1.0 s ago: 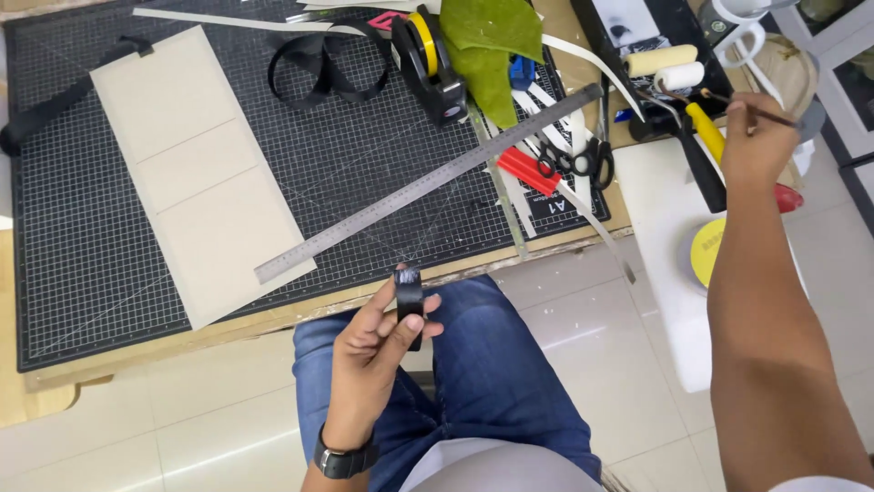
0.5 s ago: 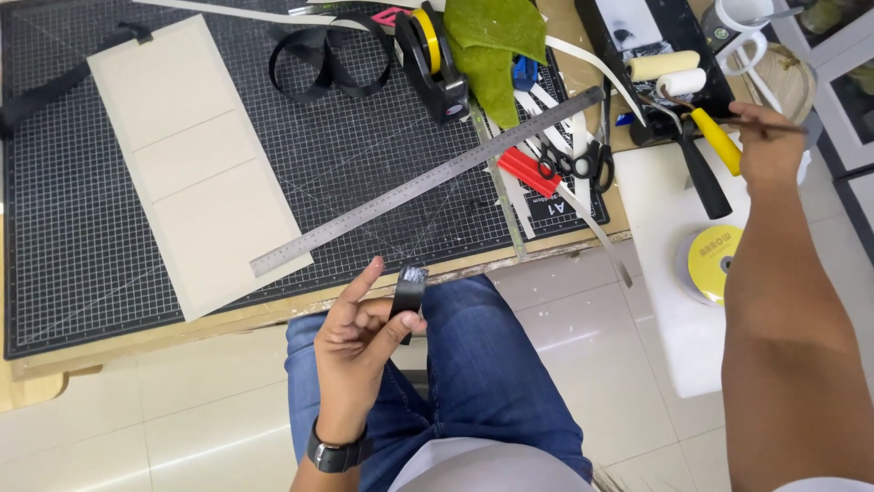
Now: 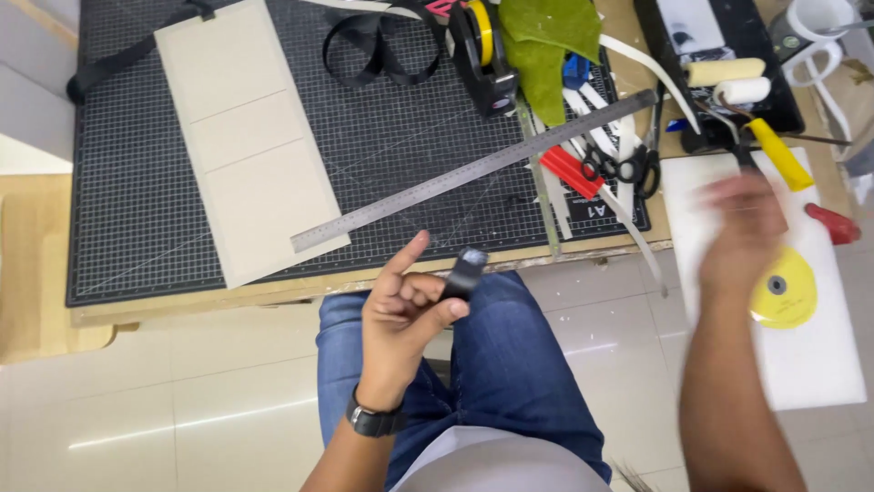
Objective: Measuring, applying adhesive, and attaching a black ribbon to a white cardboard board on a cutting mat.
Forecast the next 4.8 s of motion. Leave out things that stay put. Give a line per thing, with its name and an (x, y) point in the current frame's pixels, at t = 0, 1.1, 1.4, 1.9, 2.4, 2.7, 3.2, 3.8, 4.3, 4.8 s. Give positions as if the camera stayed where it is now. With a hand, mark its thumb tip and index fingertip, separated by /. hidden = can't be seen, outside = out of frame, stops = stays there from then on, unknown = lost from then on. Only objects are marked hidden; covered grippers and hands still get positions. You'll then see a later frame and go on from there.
black satin ribbon: (463, 277) (305, 377) (263, 382) (258, 360) stops
left hand: (461, 306)/(419, 238) (308, 378)/(317, 330) (220, 338)/(193, 315) (249, 283)/(221, 254) (256, 278)/(231, 247) (245, 279)/(217, 250) (255, 276)/(229, 244) (258, 276)/(236, 243) (258, 277)/(237, 244) (253, 257)/(205, 227)
right hand: (753, 214)/(744, 192) (265, 331)/(254, 325) (273, 284)/(285, 285) (290, 279)/(294, 281) (298, 276)/(302, 279) stops

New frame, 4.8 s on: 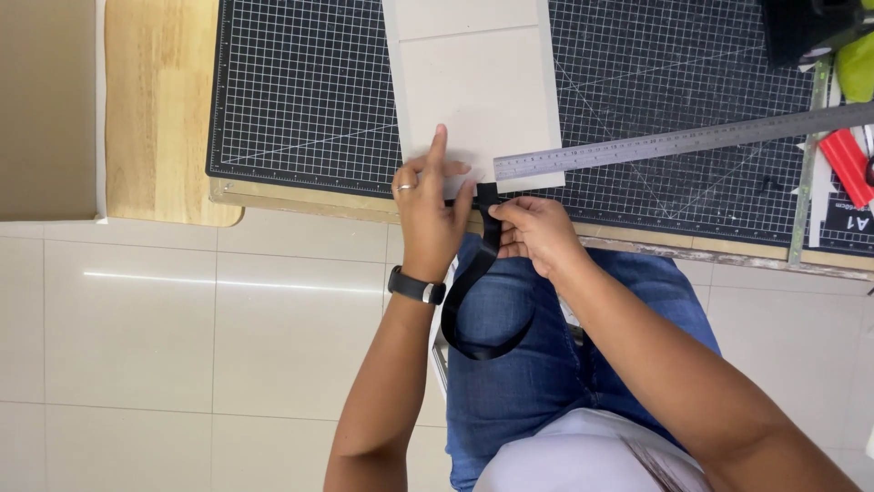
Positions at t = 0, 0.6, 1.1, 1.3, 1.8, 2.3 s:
left hand: (469, 181)/(439, 131) (482, 184)/(444, 129) (487, 187)/(444, 126) (487, 187)/(444, 126) (474, 247)/(444, 213) (488, 278)/(460, 247)
right hand: (492, 211)/(494, 215) (492, 211)/(496, 216) (491, 220)/(499, 219) (494, 238)/(509, 226) (519, 201)/(511, 194) (510, 194)/(493, 186)

